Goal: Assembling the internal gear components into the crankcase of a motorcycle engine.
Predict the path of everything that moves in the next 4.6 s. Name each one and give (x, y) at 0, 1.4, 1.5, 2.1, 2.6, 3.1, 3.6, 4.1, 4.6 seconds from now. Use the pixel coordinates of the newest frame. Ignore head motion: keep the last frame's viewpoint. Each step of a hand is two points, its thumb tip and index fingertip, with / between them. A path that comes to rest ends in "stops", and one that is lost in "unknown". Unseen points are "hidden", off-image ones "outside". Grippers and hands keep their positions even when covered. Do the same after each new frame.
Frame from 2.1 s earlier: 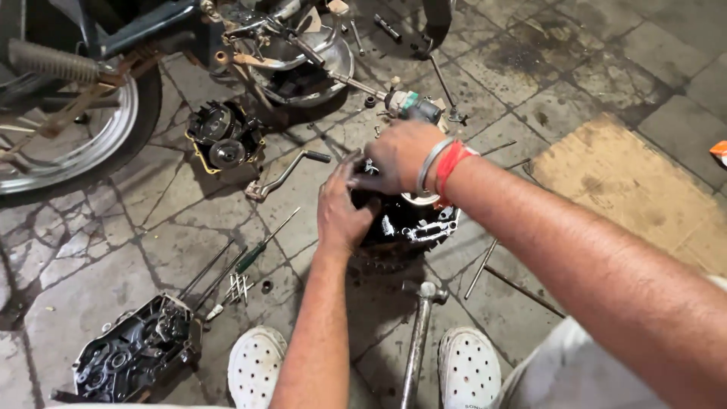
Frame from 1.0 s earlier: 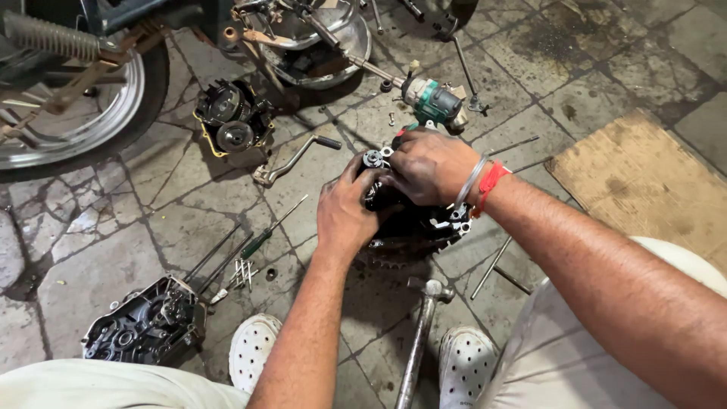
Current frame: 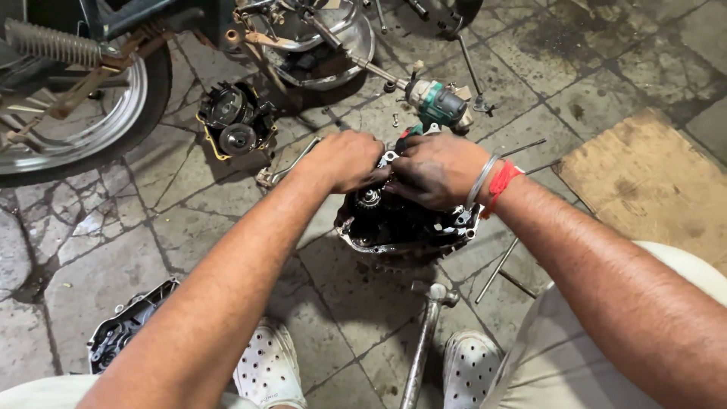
slim transmission gear shaft: hidden hidden hidden (424, 164) (419, 9) (330, 106) (311, 226) (315, 227) (300, 236)
left hand: (387, 175)/(369, 160) (386, 220)/(400, 170) (389, 209)/(398, 171) (410, 190)/(419, 150) (403, 18)/(400, 13) (321, 62)/(334, 86) (326, 219)/(315, 226) (325, 238)/(310, 218) (312, 167)/(304, 166)
right hand: (393, 191)/(407, 175) (408, 189)/(415, 170) (410, 189)/(415, 170) (436, 148)/(447, 132) (477, 75)/(466, 79) (392, 138)/(396, 145) (389, 175)/(366, 142) (388, 174)/(368, 163) (388, 175)/(373, 162)

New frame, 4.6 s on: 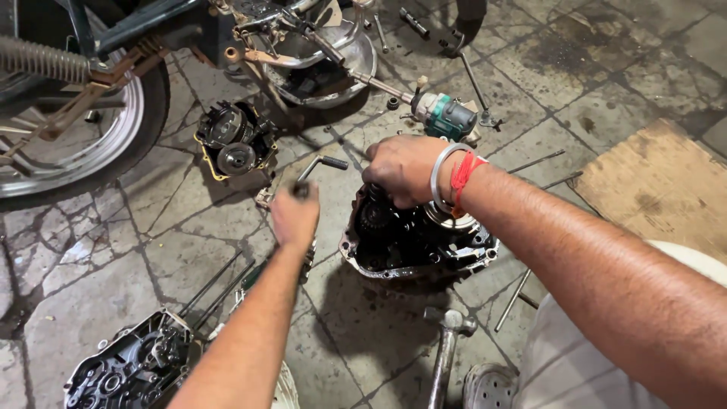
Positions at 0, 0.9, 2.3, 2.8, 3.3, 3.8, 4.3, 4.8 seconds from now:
left hand: (317, 187)/(308, 186) (361, 201)/(379, 172) (370, 170)/(386, 192) (379, 180)/(387, 188) (352, 180)/(324, 174) (349, 196)/(368, 203) (350, 194)/(376, 216) (354, 196)/(374, 210)
right hand: (400, 197)/(384, 183) (403, 193)/(375, 182) (364, 189)/(388, 179) (365, 189)/(391, 172) (371, 186)/(393, 167) (366, 193)/(396, 171) (367, 196)/(399, 174) (412, 153)/(458, 150)

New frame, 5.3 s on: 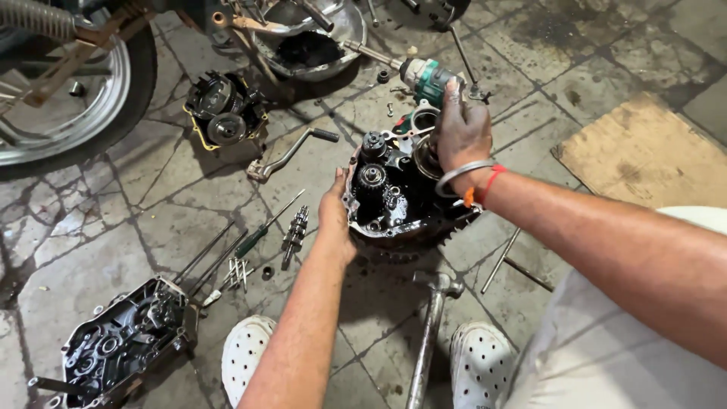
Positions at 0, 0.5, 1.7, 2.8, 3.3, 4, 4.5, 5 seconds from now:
open crankcase half with crankshaft: (411, 185) (409, 187) (417, 182) (417, 185) (404, 164) (404, 158) (403, 163) (407, 169)
thick transmission gear cluster shaft: (371, 177) (371, 177) (366, 179) (362, 164) stops
left hand: (344, 169)/(373, 171) (336, 174)/(365, 177) (352, 163)/(377, 172) (360, 170)/(380, 174) (317, 153)/(340, 149) (313, 146)/(342, 140) (316, 173)/(321, 162) (339, 168)/(355, 161)
right hand: (446, 84)/(439, 128) (412, 101)/(430, 107) (351, 192)/(386, 181) (520, 70)/(541, 92) (483, 164)/(459, 152) (470, 128)/(464, 114) (460, 140)/(446, 129) (506, 130)/(496, 133)

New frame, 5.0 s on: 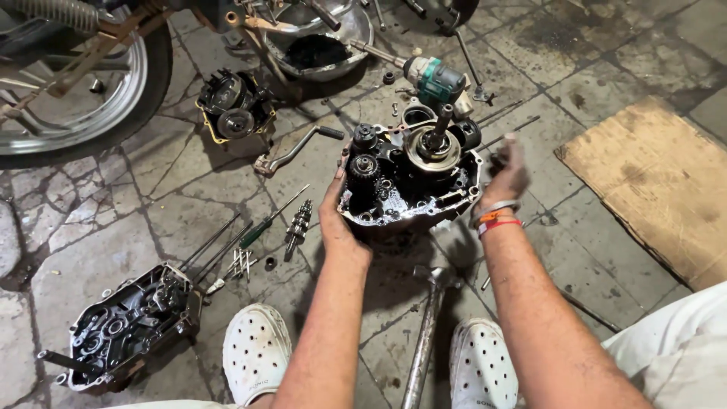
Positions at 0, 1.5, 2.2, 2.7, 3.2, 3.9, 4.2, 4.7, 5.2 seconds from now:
right hand: (509, 137)/(500, 140) (352, 164)/(372, 146) (357, 157)/(375, 137) (364, 206)/(350, 113) (368, 200)/(347, 131) (369, 200)/(354, 148) (346, 149)/(363, 115) (355, 139)/(393, 134) (355, 127)/(388, 121)

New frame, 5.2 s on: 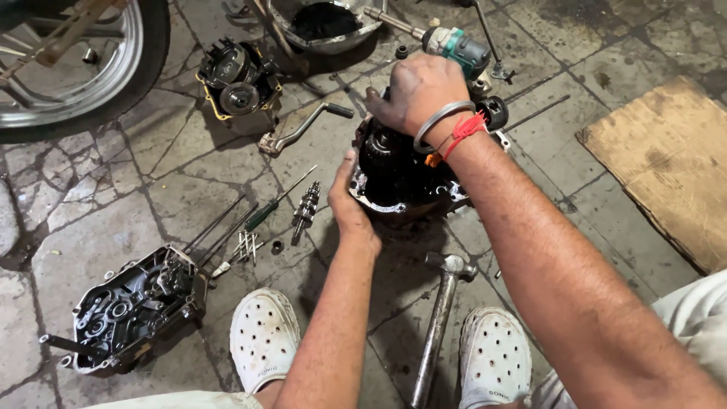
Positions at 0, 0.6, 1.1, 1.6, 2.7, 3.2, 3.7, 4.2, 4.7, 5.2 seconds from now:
open crankcase half with crankshaft: (425, 159) (431, 164) (436, 163) (440, 168) (446, 163) (439, 162) (438, 164) (434, 167) (435, 163) (431, 158)
thick transmission gear cluster shaft: (381, 147) (384, 153) (384, 155) (385, 153) (387, 146) (387, 146) (381, 156) (385, 149) (400, 146) (411, 145)
left hand: (346, 154)/(364, 147) (401, 164)/(374, 134) (403, 165)/(380, 137) (396, 167)/(373, 131) (351, 174)/(368, 159) (350, 172)/(370, 155) (353, 172)/(373, 154) (355, 177)/(377, 159) (348, 174)/(371, 159) (336, 173)/(347, 163)
right hand: (370, 100)/(406, 94) (370, 102)/(409, 92) (369, 99)/(402, 93) (371, 100)/(411, 97) (374, 98)/(417, 96) (370, 113)/(403, 91) (398, 178)/(370, 141) (398, 176)/(378, 140) (409, 176)/(386, 140) (414, 173)/(394, 138)

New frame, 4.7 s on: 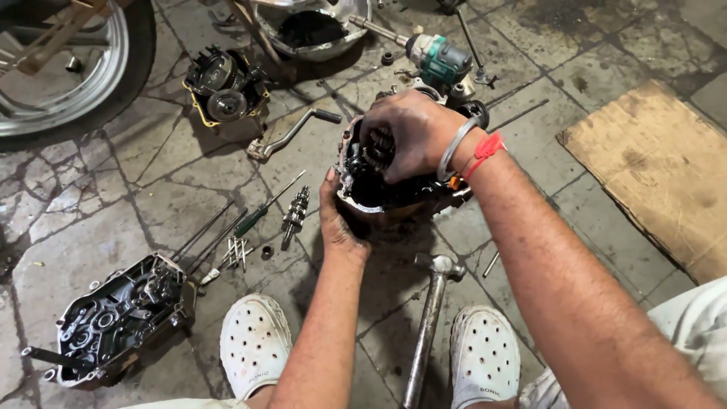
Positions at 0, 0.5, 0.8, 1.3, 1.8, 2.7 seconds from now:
thick transmission gear cluster shaft: (379, 145) (390, 144) (404, 118) (340, 84) (319, 157) (323, 163)
left hand: (330, 174)/(353, 160) (319, 174)/(330, 165) (301, 146)/(310, 165) (276, 77)/(320, 70) (281, 137)/(306, 128) (293, 141)/(315, 133)
right hand: (389, 175)/(365, 140) (393, 171)/(373, 137) (401, 149)/(386, 110) (326, 113)/(330, 60) (388, 142)/(346, 100) (387, 146)/(354, 122)

